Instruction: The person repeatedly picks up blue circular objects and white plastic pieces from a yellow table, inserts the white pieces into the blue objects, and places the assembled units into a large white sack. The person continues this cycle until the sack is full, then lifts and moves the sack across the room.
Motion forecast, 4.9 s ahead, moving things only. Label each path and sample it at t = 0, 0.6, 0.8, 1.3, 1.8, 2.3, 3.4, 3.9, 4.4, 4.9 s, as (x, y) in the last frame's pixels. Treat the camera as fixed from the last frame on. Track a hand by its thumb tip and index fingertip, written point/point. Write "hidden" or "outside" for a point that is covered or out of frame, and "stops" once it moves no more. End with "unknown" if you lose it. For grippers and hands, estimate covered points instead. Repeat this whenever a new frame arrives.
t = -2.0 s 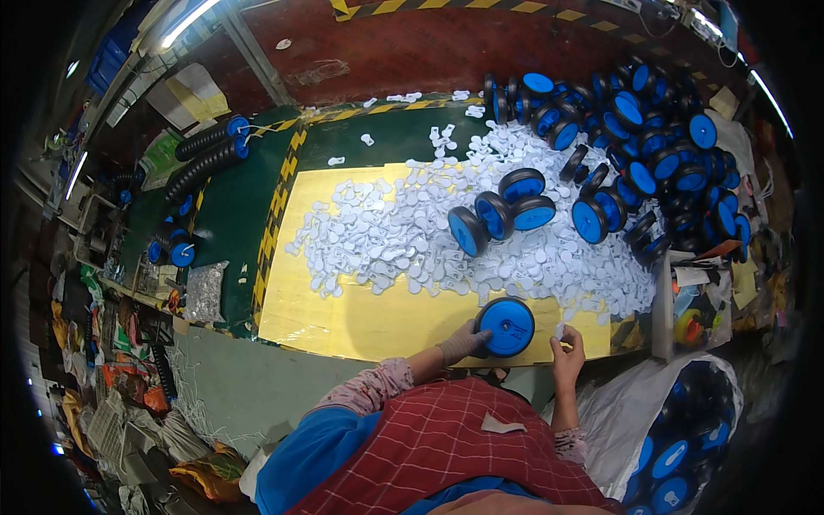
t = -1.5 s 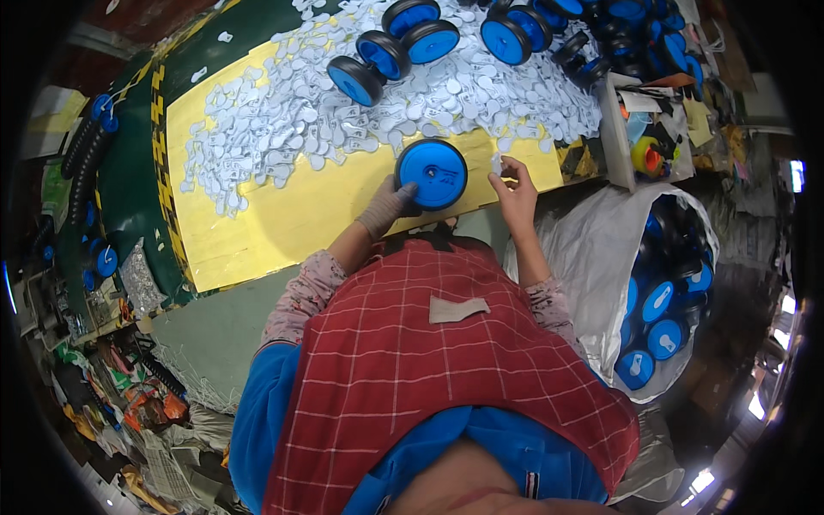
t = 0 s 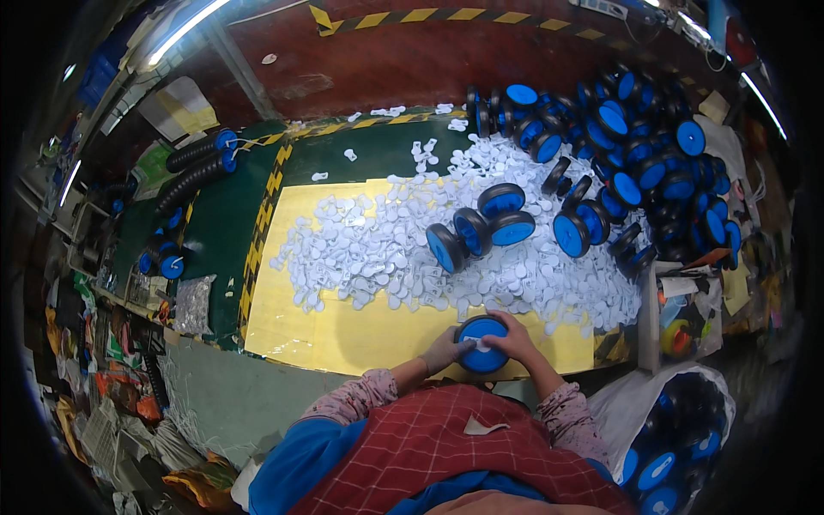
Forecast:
blue and black double wheel: (483, 344) (483, 337) (479, 345) (476, 345) (478, 339) (482, 336) (488, 345) (569, 343) (578, 345) (578, 345)
blue and black double wheel: (460, 239) (460, 239) (460, 239) (460, 239) (460, 239) (460, 239) (460, 239) (460, 240) (430, 332) (452, 343)
white plastic clip: hidden hidden (555, 322) (527, 351) (527, 352) (544, 347) (486, 342) (533, 343) (580, 343) (580, 343)
white plastic clip: hidden hidden hidden hidden hidden hidden hidden hidden (471, 296) (480, 330)
left hand: (474, 340)/(467, 332) (472, 365)/(484, 352) (473, 371)/(484, 356) (469, 371)/(478, 356) (460, 367)/(473, 352) (459, 344)/(456, 334) (478, 337)/(476, 333) (444, 248)/(459, 238) (414, 332)/(410, 323) (438, 351)/(433, 341)
right hand: (485, 339)/(491, 313) (543, 329)/(546, 319) (554, 329)/(558, 315) (533, 357)/(532, 347) (526, 360)/(529, 346) (540, 356)/(549, 345) (482, 346)/(502, 316) (563, 320)/(571, 299) (472, 304)/(474, 291) (477, 345)/(485, 326)

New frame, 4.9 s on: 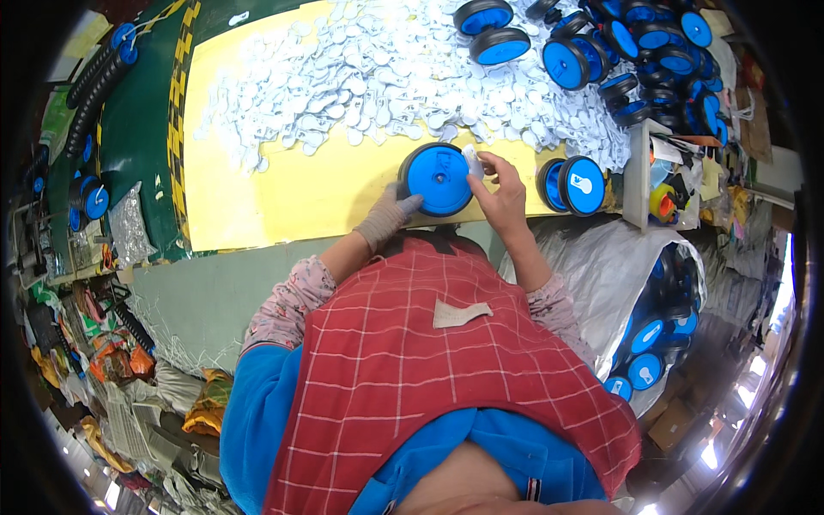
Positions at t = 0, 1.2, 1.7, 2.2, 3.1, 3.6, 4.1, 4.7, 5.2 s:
blue and black double wheel: (435, 179) (428, 187) (433, 188) (435, 190) (354, 166) stops
blue and black double wheel: (491, 32) (491, 32) (491, 32) (491, 32) (491, 32) (498, 58) (458, 190) (458, 190) (450, 190)
white plastic clip: hidden (432, 123) (442, 186) (427, 187) (345, 170) stops
white plastic clip: hidden hidden hidden hidden (470, 119) (478, 175) (484, 166) (459, 186) (442, 186)
left hand: (420, 191)/(408, 178) (421, 224)/(429, 207) (443, 156)/(441, 132) (409, 172)/(418, 173) (456, 103)/(445, 69) (510, 82)/(498, 66) (441, 176)/(426, 163) (447, 180)/(440, 169) (437, 187)/(422, 177)
right hand: (471, 181)/(479, 157) (438, 122)/(425, 115) (452, 212)/(449, 202) (432, 199)/(433, 188) (474, 125)/(475, 115) (489, 182)/(484, 167) (483, 181)/(489, 159) (455, 194)/(460, 172) (444, 195)/(447, 151)

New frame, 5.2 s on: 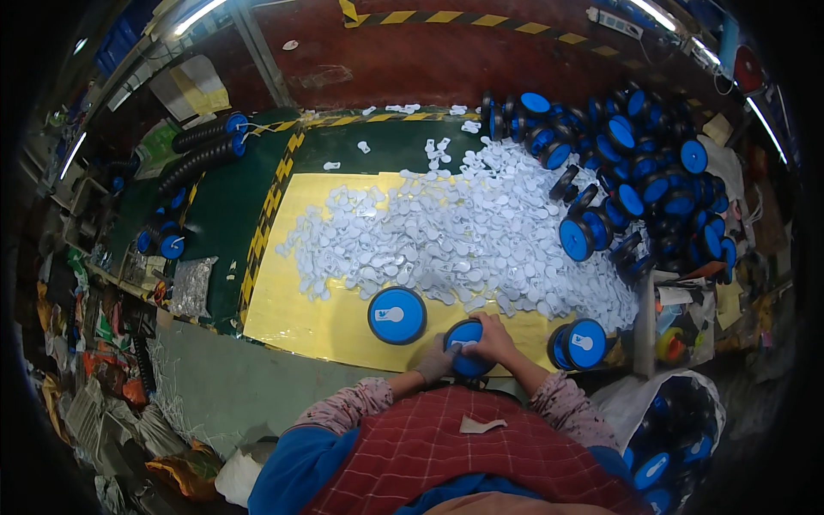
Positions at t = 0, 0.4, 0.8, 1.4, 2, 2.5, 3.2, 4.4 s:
blue and black double wheel: (470, 348) (476, 341) (476, 342) (478, 344) (485, 343) (486, 343) (482, 341) (391, 324)
white plastic clip: hidden hidden hidden (531, 286) (520, 341) (524, 335) (481, 339) (382, 323)
left hand: (460, 345)/(450, 337) (477, 366)/(474, 347) (465, 368)/(477, 357) (463, 346)/(457, 332) (472, 340)/(467, 328) (473, 336)/(471, 331) (474, 336)/(470, 330) (370, 315)/(371, 315)
right hand: (464, 352)/(473, 316) (505, 302)/(504, 289) (519, 289)/(514, 283) (526, 292)/(527, 284) (514, 344)/(520, 334) (522, 343)/(526, 331) (480, 346)/(488, 326) (579, 258)/(596, 247)

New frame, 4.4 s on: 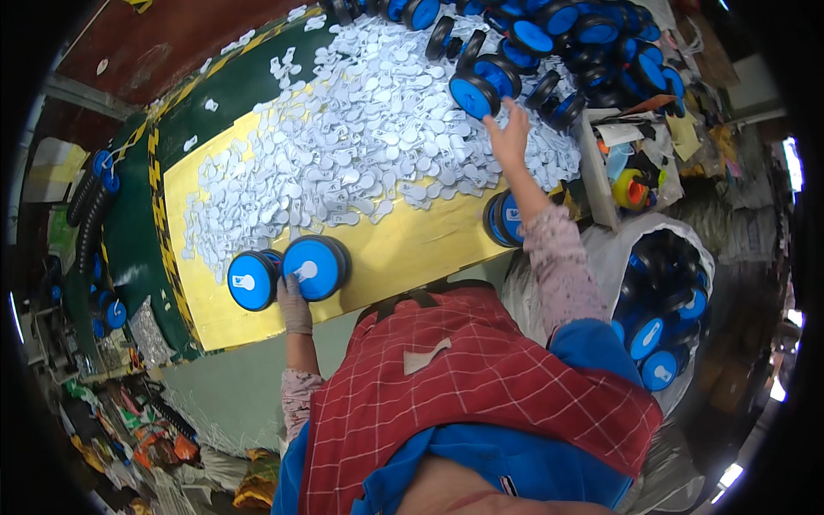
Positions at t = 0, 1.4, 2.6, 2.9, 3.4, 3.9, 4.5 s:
blue and black double wheel: (484, 88) (408, 241) (417, 250) (414, 247) (414, 240) (416, 236) (411, 241)
white plastic clip: hidden hidden hidden (414, 183) (424, 232) (404, 245) (402, 247)
left hand: (287, 273)/(292, 269) (383, 232)/(394, 231) (400, 248)/(398, 245) (400, 282)/(402, 266) (395, 227)/(385, 204) (388, 223)/(399, 219) (401, 251)/(394, 243)
right hand: (486, 117)/(504, 99) (409, 251)/(406, 241) (411, 222)/(411, 202) (415, 192)/(416, 174) (436, 246)/(433, 233) (414, 253)/(407, 246) (409, 252)/(398, 209)

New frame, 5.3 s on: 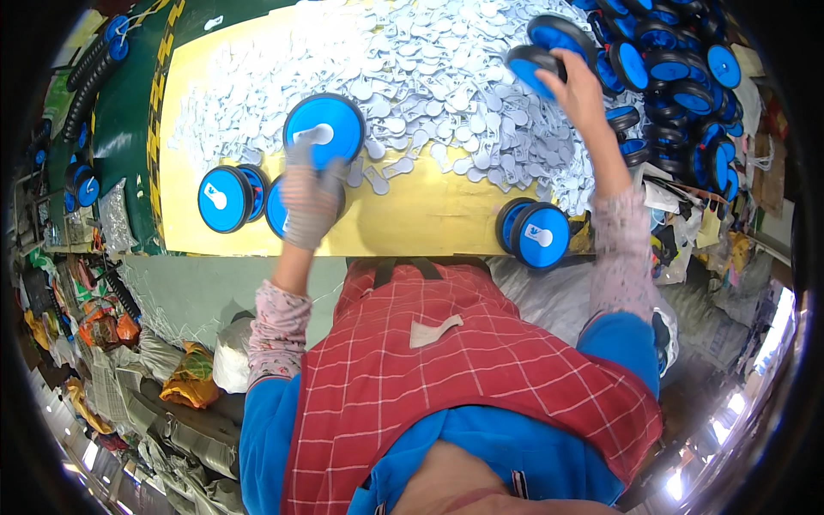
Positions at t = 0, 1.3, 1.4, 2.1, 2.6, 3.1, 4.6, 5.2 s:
blue and black double wheel: (324, 130) (305, 141) stops
blue and black double wheel: (550, 57) (411, 226) (409, 225) (403, 227) (403, 234) (407, 219) (403, 84) (403, 84)
blue and black double wheel: (626, 135) (626, 135) (626, 135) (626, 135) (626, 135) (626, 135) (618, 129) (414, 221)
white plastic clip: (314, 135) (290, 148) stops
white plastic clip: hidden (423, 231) (423, 234) (398, 221) hidden hidden hidden hidden
white plastic clip: hidden hidden hidden hidden (376, 171) (406, 235) (396, 82) (396, 82)
left hand: (344, 162)/(319, 134) (388, 208)/(384, 197) (383, 222)/(386, 216) (390, 222)/(384, 209) (377, 264)/(384, 253) (385, 210)/(376, 189) (423, 148)/(410, 111) (397, 213)/(392, 201)
right hand: (540, 71)/(554, 51) (430, 240)/(433, 220) (428, 247)/(428, 226) (398, 223)/(408, 183) (394, 183)/(392, 171) (424, 239)/(422, 217) (606, 131)/(614, 119) (479, 152)/(493, 144)

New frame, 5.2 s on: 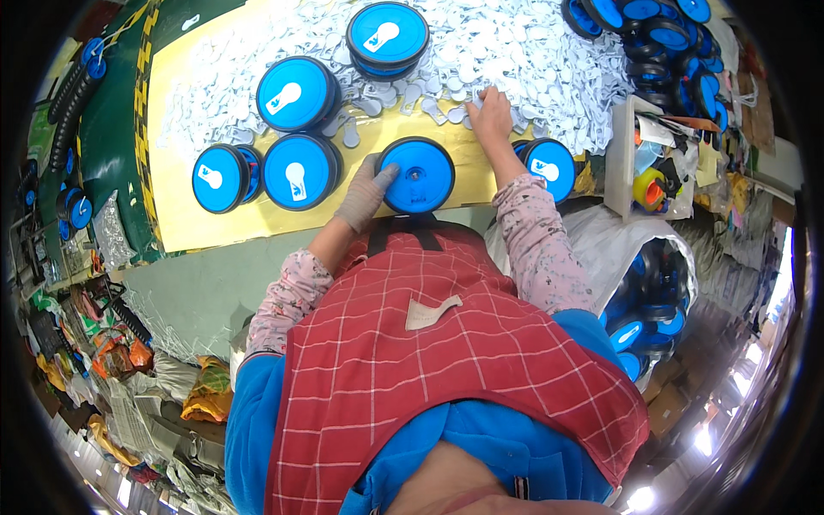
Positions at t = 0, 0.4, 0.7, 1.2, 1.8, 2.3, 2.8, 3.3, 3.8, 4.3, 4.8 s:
blue and black double wheel: (301, 171) (301, 171) (301, 171) (301, 171) (301, 171) (301, 171) (301, 171) (301, 171) (300, 170) (455, 223) (703, 427)
blue and black double wheel: (297, 95) (297, 95) (297, 95) (297, 95) (297, 95) (297, 95) (297, 95) (297, 95) (297, 95) (297, 95) (321, 96)
blue and black double wheel: (416, 175) (421, 171) (420, 167) (418, 171) (414, 160) (413, 171) (418, 166) (416, 172) (380, 186) (490, 235) (662, 403)
white plastic clip: (296, 180) (296, 180) (296, 180) (296, 180) (296, 180) (296, 180) (296, 180) (296, 180) (294, 181) (434, 279) (703, 410)
white plastic clip: (283, 98) (283, 98) (283, 98) (283, 98) (283, 98) (283, 98) (283, 98) (283, 98) (283, 98) (283, 98) (312, 101)
white plastic clip: (474, 106) (480, 109) (418, 173) (408, 168) hidden hidden hidden hidden hidden hidden hidden
white plastic clip: hidden hidden hidden hidden (430, 104) (438, 147) (432, 160) (406, 165) (379, 191) (454, 263) (659, 399)
left hand: (398, 165)/(391, 158) (385, 150)/(378, 143) (390, 167)/(395, 160) (401, 167)/(403, 157) (407, 210)/(410, 188) (385, 166)/(377, 140) (389, 151)/(391, 150) (400, 171)/(391, 156) (194, 157)/(180, 144) (265, 127)/(283, 121) (290, 90)/(311, 102)
right hand: (470, 104)/(483, 95) (480, 114)/(479, 101) (427, 177)/(424, 157) (412, 183)/(417, 162) (427, 111)/(438, 107) (439, 158)/(441, 144) (438, 179)/(433, 162) (404, 178)/(413, 133) (317, 161)/(337, 154) (441, 243)/(468, 217) (687, 411)/(689, 423)

